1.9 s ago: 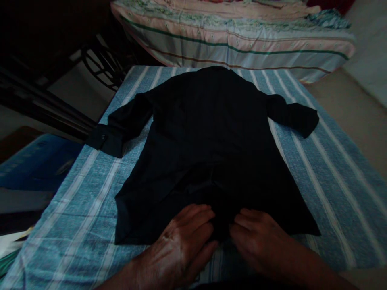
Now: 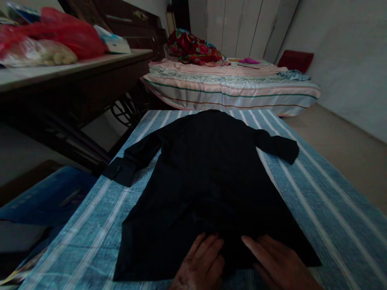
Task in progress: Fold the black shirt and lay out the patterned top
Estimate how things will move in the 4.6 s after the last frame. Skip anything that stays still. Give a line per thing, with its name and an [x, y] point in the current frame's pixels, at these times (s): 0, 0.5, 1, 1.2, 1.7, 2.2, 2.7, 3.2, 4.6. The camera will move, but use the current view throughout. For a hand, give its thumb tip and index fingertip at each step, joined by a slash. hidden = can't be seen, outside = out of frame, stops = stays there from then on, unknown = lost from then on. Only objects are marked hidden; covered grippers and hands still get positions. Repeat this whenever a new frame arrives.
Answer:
left hand: [220, 269]/[223, 262] [221, 260]/[226, 263] [220, 260]/[226, 259] [217, 258]/[226, 256] [219, 253]/[224, 253] [219, 258]/[227, 254] [221, 264]/[227, 253] [221, 269]/[228, 258] [197, 286]/[205, 254]
right hand: [265, 256]/[244, 241] [259, 261]/[246, 251] [244, 258]/[233, 256] [243, 258]/[234, 260] [236, 255]/[228, 252] [239, 267]/[231, 272] [241, 273]/[227, 267] [242, 274]/[228, 268] outside/[227, 284]

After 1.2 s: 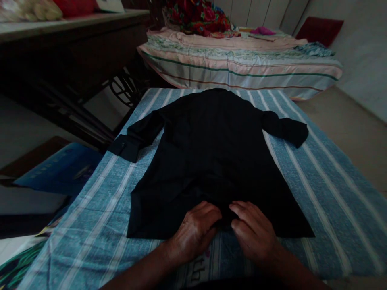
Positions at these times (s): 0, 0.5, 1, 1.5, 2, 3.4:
left hand: [215, 225]/[224, 224] [218, 221]/[222, 222] [217, 225]/[225, 223] [219, 230]/[225, 222] [219, 233]/[225, 226] [197, 245]/[204, 222]
right hand: [240, 226]/[231, 227] [234, 223]/[226, 221] [236, 233]/[228, 236] [237, 237]/[225, 232] [238, 238]/[226, 233] [232, 251]/[224, 246]

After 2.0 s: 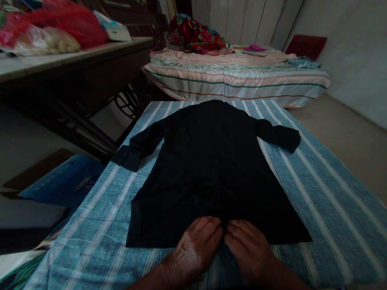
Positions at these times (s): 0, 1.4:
left hand: [217, 240]/[224, 233] [196, 254]/[203, 229]
right hand: [236, 244]/[224, 240] [230, 258]/[222, 253]

